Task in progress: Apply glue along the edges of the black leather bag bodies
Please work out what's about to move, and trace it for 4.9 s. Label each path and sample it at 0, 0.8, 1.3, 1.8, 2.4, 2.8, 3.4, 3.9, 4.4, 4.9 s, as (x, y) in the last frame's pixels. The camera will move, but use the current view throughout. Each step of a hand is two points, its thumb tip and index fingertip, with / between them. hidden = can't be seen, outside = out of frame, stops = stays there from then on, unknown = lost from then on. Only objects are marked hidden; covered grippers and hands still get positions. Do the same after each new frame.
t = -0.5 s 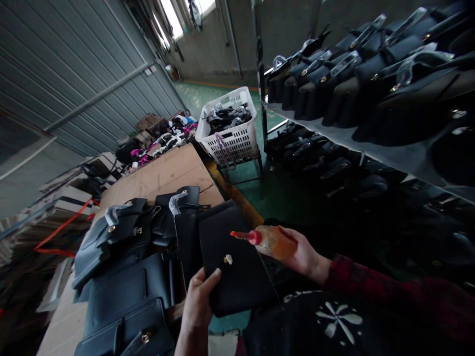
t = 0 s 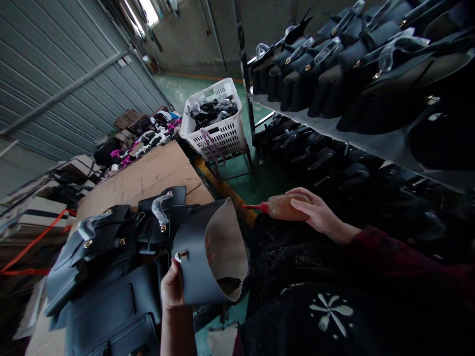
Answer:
glue squeeze bottle with red nozzle: (285, 207) (268, 202) (272, 209) (281, 224) (285, 221) (275, 215) (281, 219) (285, 239) (287, 234) (289, 249)
left hand: (173, 256)/(186, 237) (175, 257)/(190, 239) (177, 258)/(191, 237) (180, 257)/(193, 236) (181, 257)/(194, 237) (181, 257)/(193, 238) (177, 260)/(184, 253) unknown
right hand: (290, 201)/(287, 197) (269, 200)/(269, 193) (274, 207)/(273, 202) (282, 221)/(279, 215) (289, 215)/(285, 211) (278, 209)/(275, 206) (284, 214)/(281, 210) (288, 233)/(283, 229) (289, 228)/(285, 224) (290, 240)/(285, 237)

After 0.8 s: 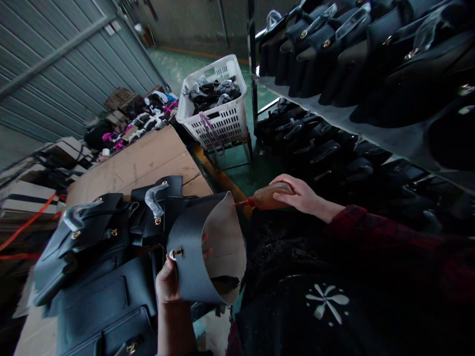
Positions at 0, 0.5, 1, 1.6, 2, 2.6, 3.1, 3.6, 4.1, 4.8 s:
glue squeeze bottle with red nozzle: (270, 197) (274, 204) (283, 221) (287, 218) (277, 210) (282, 215) (286, 236) (288, 231) (289, 246) (294, 250)
left hand: (169, 253)/(185, 233) (171, 254)/(187, 231) (174, 253)/(189, 230) (175, 253)/(190, 231) (176, 254)/(188, 232) (172, 254)/(179, 247) unknown
right hand: (272, 195)/(272, 188) (276, 202)/(275, 197) (285, 218)/(281, 211) (292, 212)/(287, 207) (280, 205)/(277, 201) (287, 210)/(283, 206) (290, 230)/(283, 225) (291, 225)/(286, 219) (291, 238)/(286, 233) (295, 242)/(289, 236)

